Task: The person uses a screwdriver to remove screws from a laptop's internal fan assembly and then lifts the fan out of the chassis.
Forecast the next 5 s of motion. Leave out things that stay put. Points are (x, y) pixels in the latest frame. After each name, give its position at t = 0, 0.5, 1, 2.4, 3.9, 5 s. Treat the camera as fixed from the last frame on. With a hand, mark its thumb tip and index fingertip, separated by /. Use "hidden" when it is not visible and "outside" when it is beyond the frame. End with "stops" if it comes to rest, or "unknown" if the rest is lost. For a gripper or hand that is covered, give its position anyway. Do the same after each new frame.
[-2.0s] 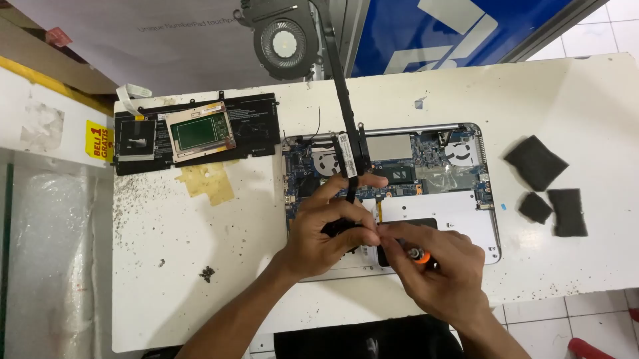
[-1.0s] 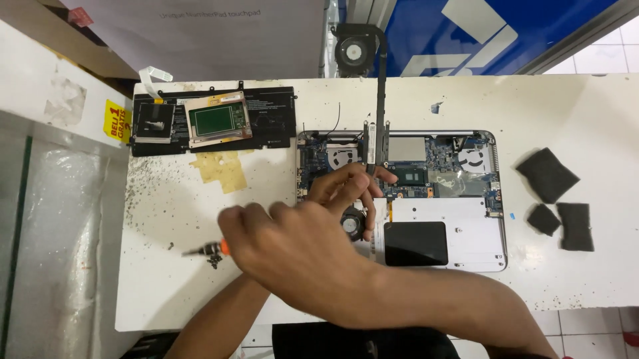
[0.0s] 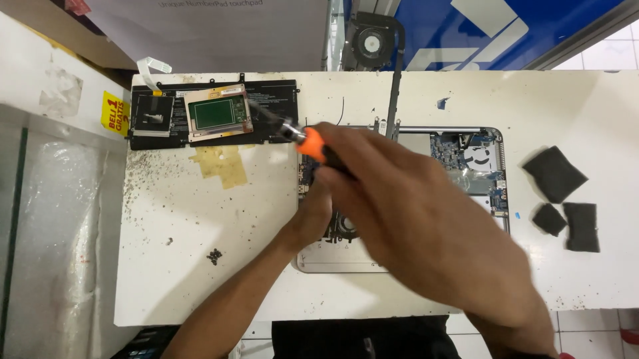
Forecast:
black dual-fan heatsink assembly: (390, 122) (392, 135) (398, 136) (397, 136) (397, 140) (402, 143)
orange and black screwdriver: (321, 151) (442, 237) (404, 239) (404, 235) (402, 239) (397, 244)
left hand: (337, 167)/(360, 171) (329, 165)/(375, 159) (325, 178)/(378, 163) (326, 179)/(376, 164) (323, 186)/(377, 170) (339, 207)/(381, 176)
right hand: (325, 181)/(308, 156) (436, 248)/(440, 230) (395, 246)/(397, 230) (396, 242)/(397, 225) (398, 246)/(399, 232) (391, 249)/(403, 251)

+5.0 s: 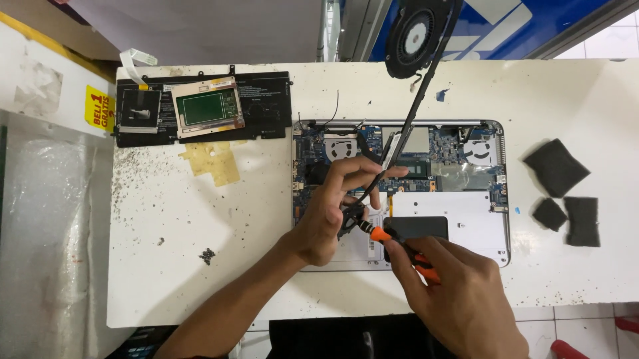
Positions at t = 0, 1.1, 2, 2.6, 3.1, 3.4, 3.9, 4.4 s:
black dual-fan heatsink assembly: (401, 142) (391, 138) (382, 134) (380, 134) (390, 139) (389, 139) (387, 136) (394, 142)
left hand: (333, 213)/(379, 175) (329, 208)/(372, 172) (318, 208)/(367, 168) (314, 206)/(365, 169) (324, 212)/(372, 174) (326, 212)/(373, 175) (323, 209)/(371, 172) (328, 214)/(376, 178)
right hand: (390, 251)/(402, 252) (381, 252)/(383, 243) (380, 252)/(393, 228) (381, 249)/(387, 241) (380, 249)/(388, 240) (378, 248)/(384, 238) (379, 257)/(392, 230) (382, 256)/(392, 231)

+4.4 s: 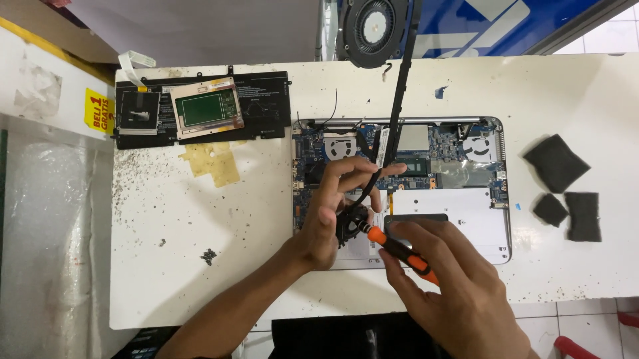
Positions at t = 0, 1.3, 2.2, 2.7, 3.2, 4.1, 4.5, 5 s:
black dual-fan heatsink assembly: (391, 140) (391, 140) (391, 140) (384, 139) (385, 140) (379, 133) stops
right hand: (381, 254)/(391, 229) (384, 253)/(404, 223) (374, 264)/(413, 216) (394, 249)/(408, 226) (382, 260)/(399, 240) (383, 254)/(394, 229) (373, 257)/(394, 229) (388, 247)/(394, 224)

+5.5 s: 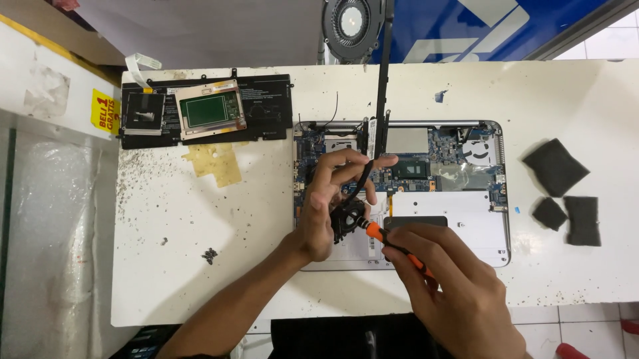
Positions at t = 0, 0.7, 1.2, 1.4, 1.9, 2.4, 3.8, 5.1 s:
black dual-fan heatsink assembly: (379, 133) (383, 135) (364, 122) (376, 131) (395, 138) (404, 146) (372, 106) (360, 126)
orange and black screwdriver: (390, 243) (429, 229) (437, 232) (449, 248) (426, 268) (422, 283) (311, 156) (389, 258)
left hand: (318, 202)/(366, 167) (372, 197)/(379, 193) (374, 188)/(374, 191) (392, 209)/(393, 206) (396, 227)/(398, 224) (396, 240)/(399, 235) (322, 167)/(364, 161) (304, 177)/(354, 165)
right hand: (390, 252)/(392, 237) (435, 232)/(443, 231) (408, 237)/(411, 230) (408, 226)/(415, 220) (413, 226)/(412, 222) (411, 241)/(407, 242) (313, 178)/(289, 187) (382, 266)/(377, 243)

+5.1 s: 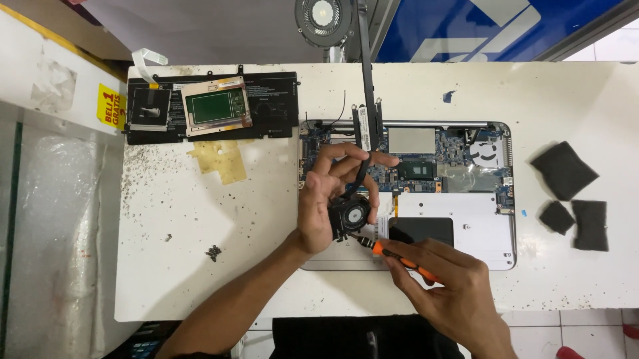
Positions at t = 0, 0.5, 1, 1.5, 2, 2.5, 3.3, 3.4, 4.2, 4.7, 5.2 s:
black dual-fan heatsink assembly: (371, 124) (379, 125) (399, 135) (378, 132) (379, 129) (383, 135) (368, 129) (365, 127) (357, 124) stops
left hand: (314, 175)/(364, 163) (329, 184)/(371, 168) (390, 204)/(388, 185) (379, 190)/(372, 177) (378, 187)/(373, 174) (380, 190)/(377, 177) (367, 182)/(362, 172) (365, 180)/(360, 170) (356, 179)/(352, 168) (358, 182)/(356, 171) (352, 181)/(352, 170)
right hand: (389, 265)/(385, 242) (392, 264)/(382, 244) (385, 269)/(395, 275) (380, 264)/(386, 255) (390, 267)/(384, 251) (392, 271)/(390, 258) (389, 269)/(405, 247) (390, 268)/(400, 251) (390, 266)/(399, 247) (386, 268)/(403, 223) (394, 263)/(402, 232)

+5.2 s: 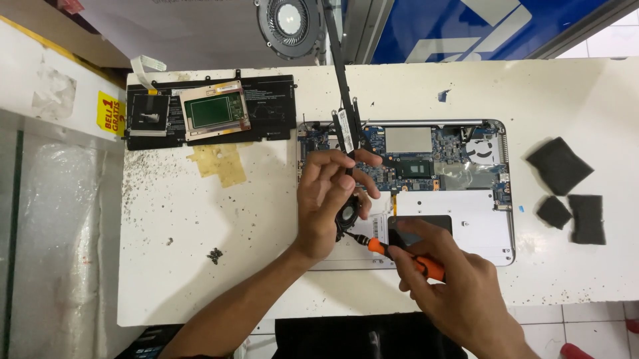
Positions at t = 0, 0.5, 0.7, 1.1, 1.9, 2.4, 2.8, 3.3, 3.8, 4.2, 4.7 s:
orange and black screwdriver: (393, 253) (395, 253) (396, 254) (395, 252) (395, 252) (395, 251) (398, 253) (411, 251) (400, 250) stops
right hand: (393, 260)/(401, 229) (393, 265)/(400, 230) (391, 262)/(403, 227) (391, 262)/(398, 230) (395, 258)/(395, 226) (391, 265)/(398, 239) (396, 262)/(399, 243) (410, 253)/(410, 244) (395, 254)/(397, 243) (393, 259)/(394, 246) (391, 262)/(397, 241)

